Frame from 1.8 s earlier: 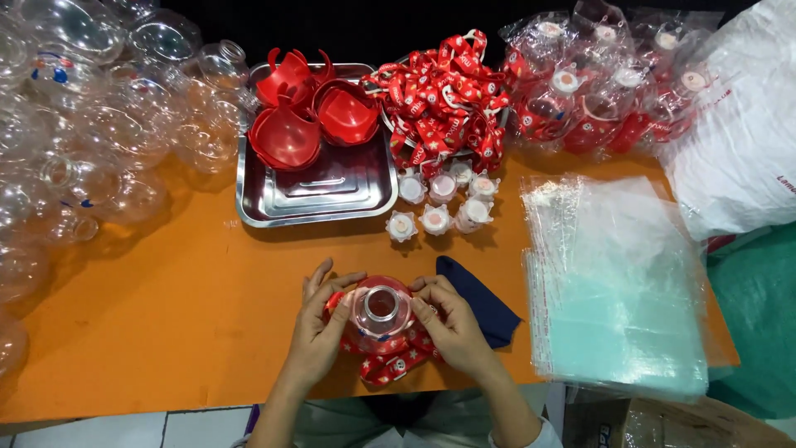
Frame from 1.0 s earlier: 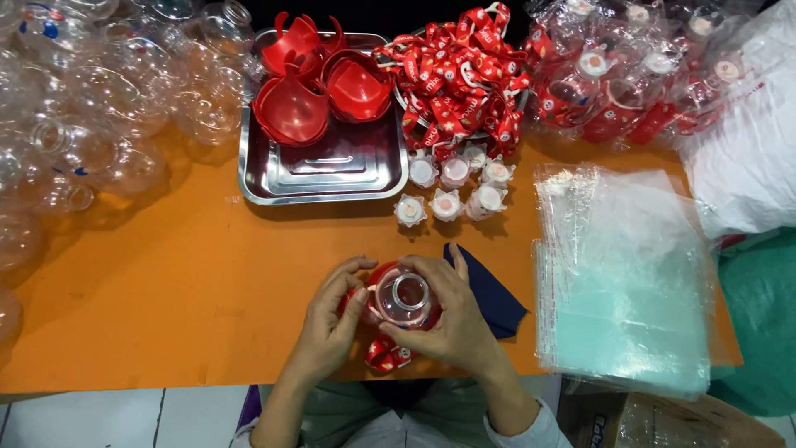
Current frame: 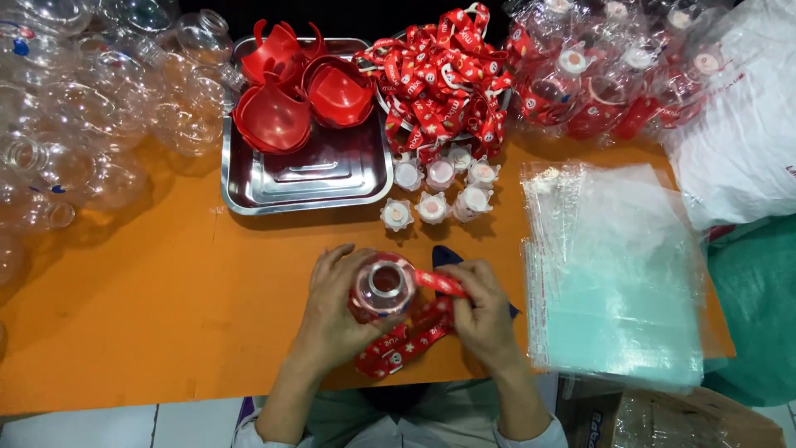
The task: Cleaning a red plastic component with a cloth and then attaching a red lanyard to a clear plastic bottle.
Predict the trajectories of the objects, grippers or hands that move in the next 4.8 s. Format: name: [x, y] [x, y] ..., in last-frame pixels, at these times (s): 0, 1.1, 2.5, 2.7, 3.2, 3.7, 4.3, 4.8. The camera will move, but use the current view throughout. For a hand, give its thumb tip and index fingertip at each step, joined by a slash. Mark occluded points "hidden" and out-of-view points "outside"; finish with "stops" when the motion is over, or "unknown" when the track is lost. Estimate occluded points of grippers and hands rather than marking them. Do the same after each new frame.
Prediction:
clear plastic bottle with red base: [383, 289] [379, 280] [385, 287] [388, 286] [387, 288] [381, 276] [397, 278] [403, 275]
red printed lanyard: [410, 332] [379, 310] [384, 333] [393, 336] [405, 339] [385, 337] [377, 320] [381, 318]
left hand: [407, 322]/[378, 257] [266, 293]/[264, 284] [338, 317]/[305, 257] [403, 318]/[377, 248] [399, 329]/[366, 251] [285, 295]/[300, 275] [259, 296]/[257, 275] [257, 295]/[261, 289]
right hand: [459, 291]/[440, 271] [509, 264]/[520, 248] [487, 286]/[484, 275] [482, 286]/[478, 299] [497, 268]/[501, 252] [457, 284]/[452, 279] [487, 279]/[489, 269] [491, 275]/[500, 278]

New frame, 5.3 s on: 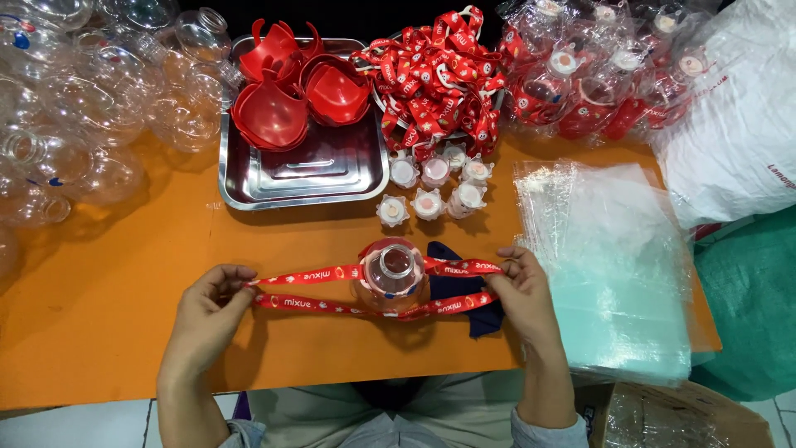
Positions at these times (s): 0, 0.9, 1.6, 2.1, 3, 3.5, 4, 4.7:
red printed lanyard: [383, 311] [364, 311] [412, 319] [408, 326] [402, 327] [423, 333] stops
left hand: [248, 289]/[256, 278] [352, 259]/[354, 270] [421, 314]/[381, 230] [418, 294]/[382, 237] [382, 299]/[365, 261] [401, 307]/[376, 248] stops
right hand: [490, 276]/[496, 255] [367, 305]/[391, 238] [441, 246]/[418, 257] [415, 271]/[422, 297] [375, 303]/[389, 233] [378, 298]/[410, 232] [465, 219]/[491, 193] [467, 198]/[476, 180]

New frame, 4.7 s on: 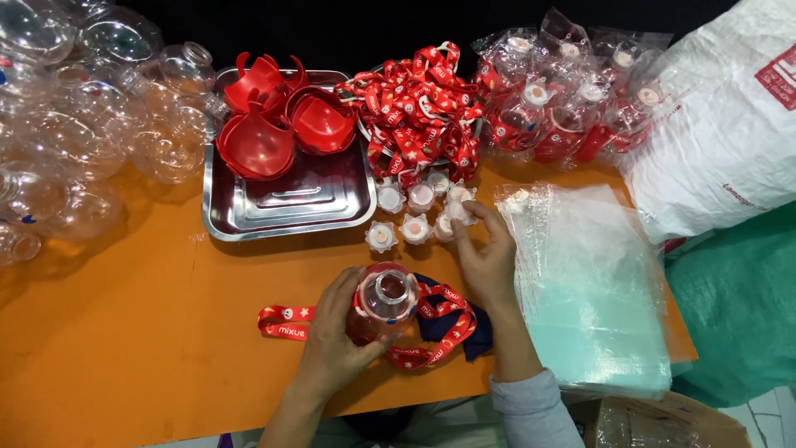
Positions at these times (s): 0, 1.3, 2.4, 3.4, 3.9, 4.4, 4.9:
white crown-shaped cap: [459, 212] [391, 283] stops
right hand: [456, 221]/[463, 203] [379, 329]/[395, 246] [396, 313]/[366, 274] [366, 308]/[383, 237] [366, 305]/[386, 235] [364, 328]/[394, 225] [380, 316]/[386, 239]

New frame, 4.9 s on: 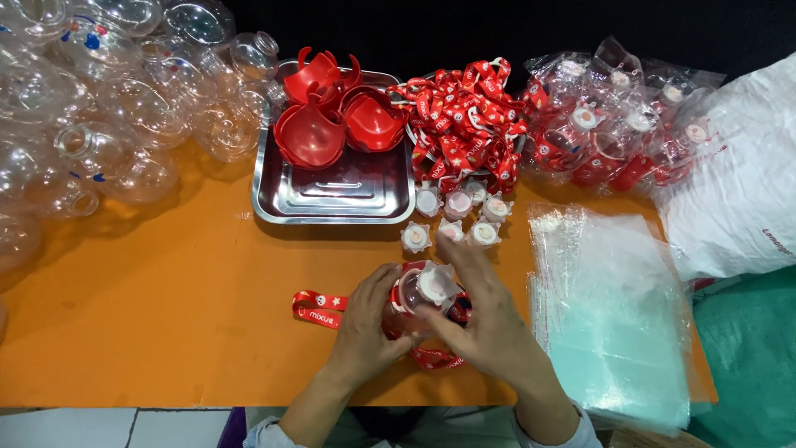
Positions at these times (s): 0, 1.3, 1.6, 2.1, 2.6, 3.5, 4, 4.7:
red printed lanyard: [433, 358] [433, 358] [433, 358] [433, 358] [433, 358] [433, 358] [420, 349] [427, 367]
left hand: [425, 333]/[400, 269] [432, 333]/[400, 270] [425, 332]/[401, 270] [429, 333]/[401, 271] [434, 335]/[402, 271] [440, 349]/[393, 270] [413, 367]/[421, 347] [411, 379]/[409, 359]
right hand: [420, 310]/[436, 235] [422, 296]/[442, 237] [404, 317]/[458, 223] [404, 312]/[449, 224] [414, 293]/[443, 241] [454, 310]/[492, 261] [421, 363]/[423, 348] [477, 384]/[455, 356]

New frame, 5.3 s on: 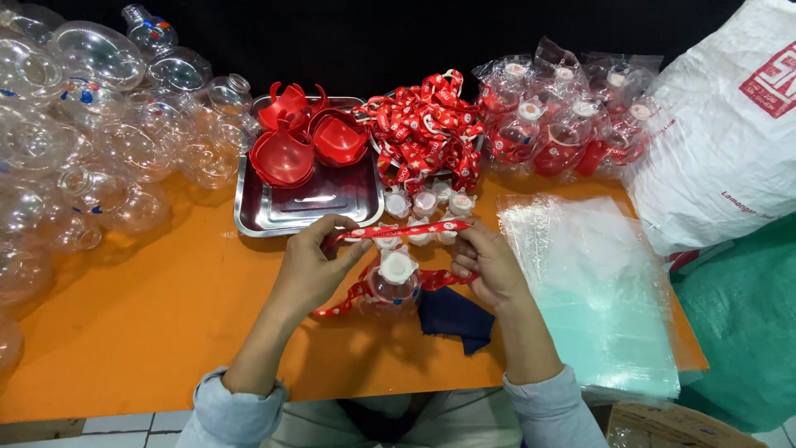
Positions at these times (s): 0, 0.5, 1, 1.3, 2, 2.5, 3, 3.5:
red printed lanyard: [400, 230] [404, 247] [412, 249] [390, 243] [396, 212] [396, 245] [418, 275] [395, 276]
left hand: [365, 247]/[355, 233] [344, 240]/[350, 230] [363, 244]/[369, 237] [368, 234]/[372, 230] [384, 212]/[385, 210] [352, 246]/[354, 241] [310, 276]/[308, 274] [317, 321]/[318, 319]
right hand: [455, 229]/[452, 231] [467, 260]/[466, 243] [444, 286]/[468, 249] [454, 250]/[455, 236] [406, 217]/[402, 216] [434, 251]/[440, 248] [463, 293]/[464, 296] [455, 332]/[453, 328]

